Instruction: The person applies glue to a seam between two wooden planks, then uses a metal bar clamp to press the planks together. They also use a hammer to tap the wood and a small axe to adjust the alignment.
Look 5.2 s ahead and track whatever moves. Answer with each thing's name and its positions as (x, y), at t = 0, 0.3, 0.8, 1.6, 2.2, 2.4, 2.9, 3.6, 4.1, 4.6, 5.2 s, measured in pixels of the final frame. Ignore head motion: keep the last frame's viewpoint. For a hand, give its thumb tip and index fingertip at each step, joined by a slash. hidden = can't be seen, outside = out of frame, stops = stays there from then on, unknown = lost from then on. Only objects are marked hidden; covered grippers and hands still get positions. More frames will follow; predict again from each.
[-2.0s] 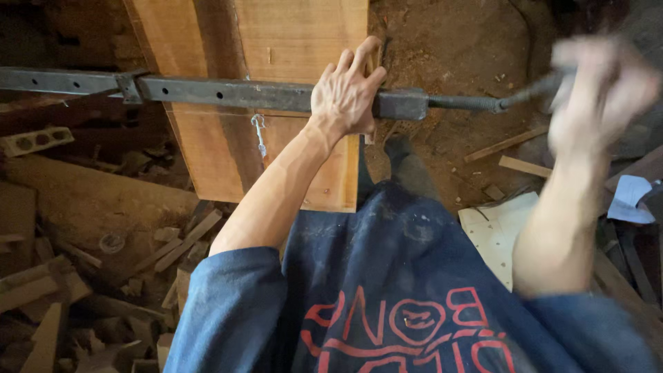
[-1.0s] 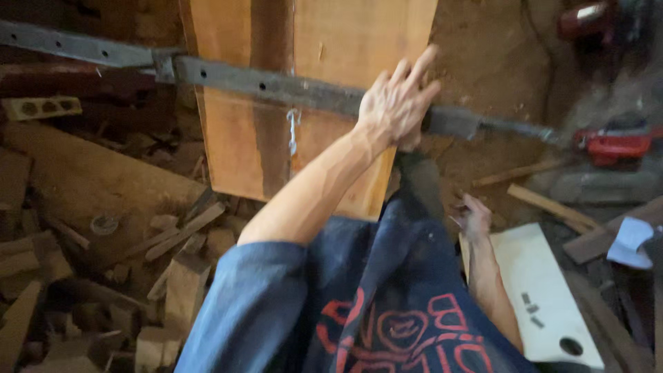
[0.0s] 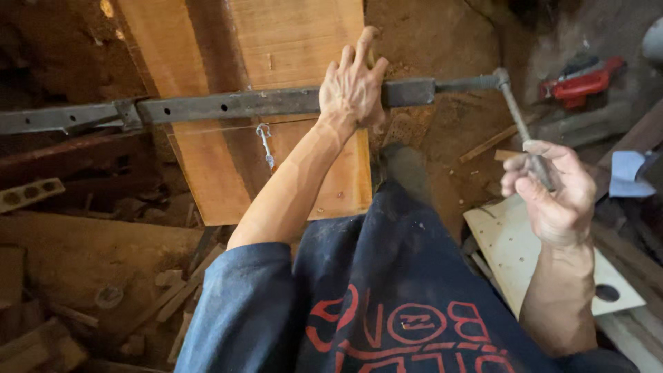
small wooden spacer block: (376, 114) (375, 97) (378, 49) (380, 56) (376, 57) (376, 57) (376, 57) (376, 57) (376, 57) (376, 57) hidden
left hand: (369, 79)/(376, 67) (375, 82)/(378, 67) (378, 120)/(399, 57) (381, 121)/(393, 68) (385, 124)/(390, 70) (384, 127)/(389, 74) (377, 127)/(385, 75) (376, 99)/(385, 72) (384, 99)/(389, 78) (401, 94)/(396, 75) (403, 97)/(401, 74)
right hand: (530, 168)/(538, 143) (576, 15)/(563, 10) outside outside outside (470, 26)/(463, 38) (483, 165)/(476, 188) (559, 135)/(556, 148) outside outside (494, 20)/(489, 5)

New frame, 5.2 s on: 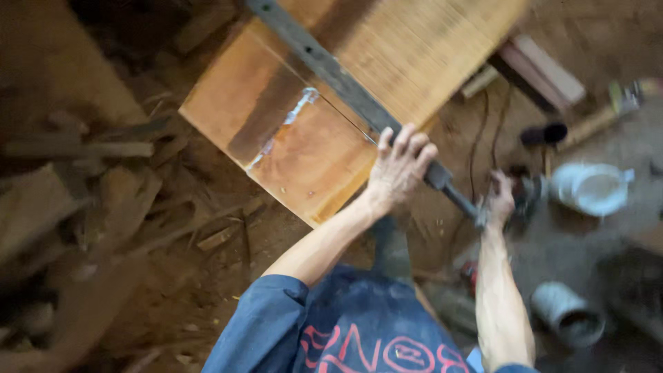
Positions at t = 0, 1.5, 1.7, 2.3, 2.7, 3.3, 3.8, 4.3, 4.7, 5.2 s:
metal bar clamp: (337, 79) (335, 83) (330, 88) (334, 85) (341, 83) (346, 84) (341, 83) (377, 83) (371, 81) (368, 83)
left hand: (419, 163)/(434, 146) (429, 126)/(422, 118) (429, 123)/(426, 121) (395, 169)/(431, 141) (397, 166)/(428, 144) (399, 166)/(425, 141) (402, 163)/(425, 143) (403, 166)/(427, 142) (404, 163)/(426, 142) (398, 160)/(421, 144)
right hand: (493, 181)/(497, 170) (479, 178)/(487, 166) (510, 177)/(507, 169) (514, 151)/(515, 165) (559, 152)/(562, 163) (397, 269)/(408, 271) (472, 186)/(466, 177) (396, 162)/(394, 167) (395, 171)/(392, 177) (586, 230)/(504, 225)

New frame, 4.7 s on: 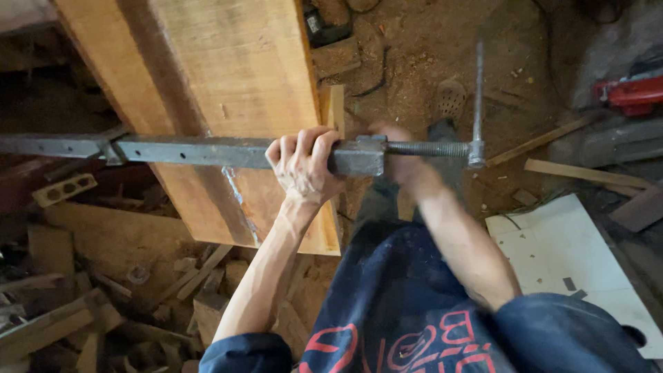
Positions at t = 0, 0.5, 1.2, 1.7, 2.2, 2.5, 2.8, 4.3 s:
metal bar clamp: (230, 152) (221, 171) (229, 159) (232, 142) (227, 148) (220, 161) (229, 156) (232, 142)
right hand: (380, 124)/(384, 130) (569, 156)/(468, 189) (350, 129)/(338, 104) (341, 128)/(330, 111) (542, 38)/(479, 56) (471, 224)/(437, 223) (377, 142)/(370, 125) (448, 119)/(457, 110)

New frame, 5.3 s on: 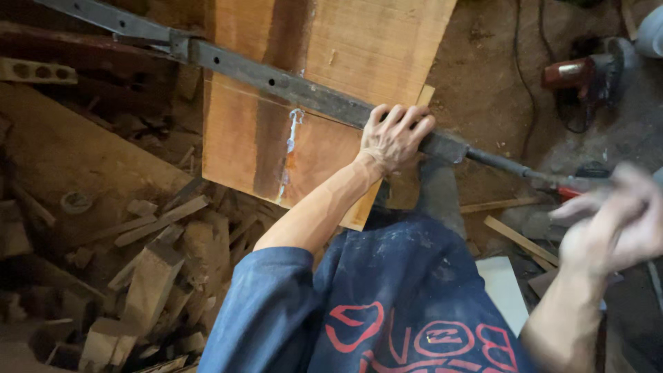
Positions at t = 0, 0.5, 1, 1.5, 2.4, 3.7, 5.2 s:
metal bar clamp: (316, 97) (314, 98) (305, 107) (305, 100) (330, 102) (342, 82) (320, 93)
small wooden spacer block: (424, 100) (424, 100) (424, 100) (424, 100) (424, 100) (410, 111) (423, 124)
left hand: (417, 146)/(432, 123) (417, 130)/(430, 118) (422, 134)/(431, 120) (418, 135)/(426, 125) (412, 135)/(426, 119) (421, 131)/(434, 100) (415, 126)/(426, 111)
right hand: (632, 192)/(617, 175) (564, 65)/(551, 54) (482, 141)/(477, 132) (509, 146)/(503, 146) (422, 197)/(428, 188) (401, 148)/(396, 138) (511, 218)/(534, 195)

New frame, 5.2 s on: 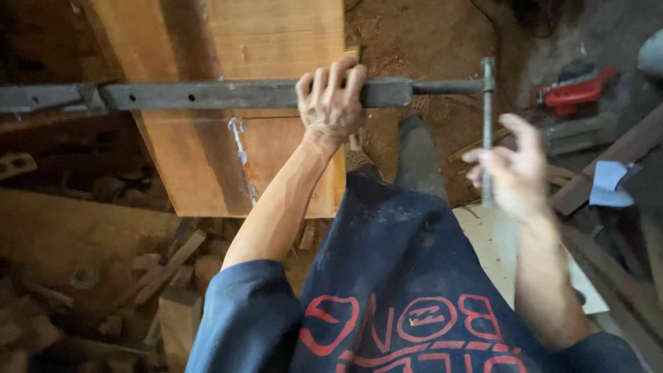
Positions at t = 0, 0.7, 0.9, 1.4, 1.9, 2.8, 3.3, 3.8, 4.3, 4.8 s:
metal bar clamp: (247, 94) (265, 88) (281, 83) (282, 85) (268, 94) (262, 90) (259, 89) (254, 92) (248, 91) (246, 94)
small wooden spacer block: (353, 88) (356, 87) (365, 74) (350, 79) (379, 71) (356, 47) (355, 44) (355, 31) stops
left hand: (356, 91)/(359, 72) (366, 99)/(363, 69) (369, 103)/(368, 64) (363, 103)/(365, 69) (361, 105)/(365, 70) (369, 107)/(367, 68) (364, 108)/(366, 68) (363, 101)/(366, 69) stops
right hand: (487, 151)/(503, 118) (361, 119)/(348, 125) (364, 114)/(351, 116) (361, 121)/(347, 122) (565, 4)/(518, 9) (356, 82)/(345, 66) (360, 76)/(345, 55) (378, 78)/(370, 72) (454, 118)/(452, 122) outside

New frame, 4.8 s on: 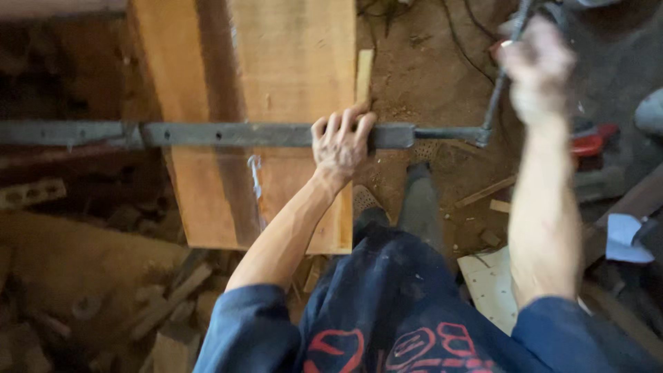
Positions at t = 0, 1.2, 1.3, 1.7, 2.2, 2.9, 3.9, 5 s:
left hand: (368, 143)/(373, 119) (374, 139)/(374, 119) (368, 131)/(373, 116) (368, 130)/(374, 116) (372, 136)/(374, 119) (411, 163)/(407, 121) (429, 127)/(426, 123) (431, 131)/(420, 117)
right hand: (505, 64)/(515, 40) (517, 1)/(506, 2) (483, 11)/outside (465, 80)/(458, 89) (483, 221)/(479, 242) (561, 218)/(547, 216) (465, 30)/(473, 28) (457, 78)/(464, 79)

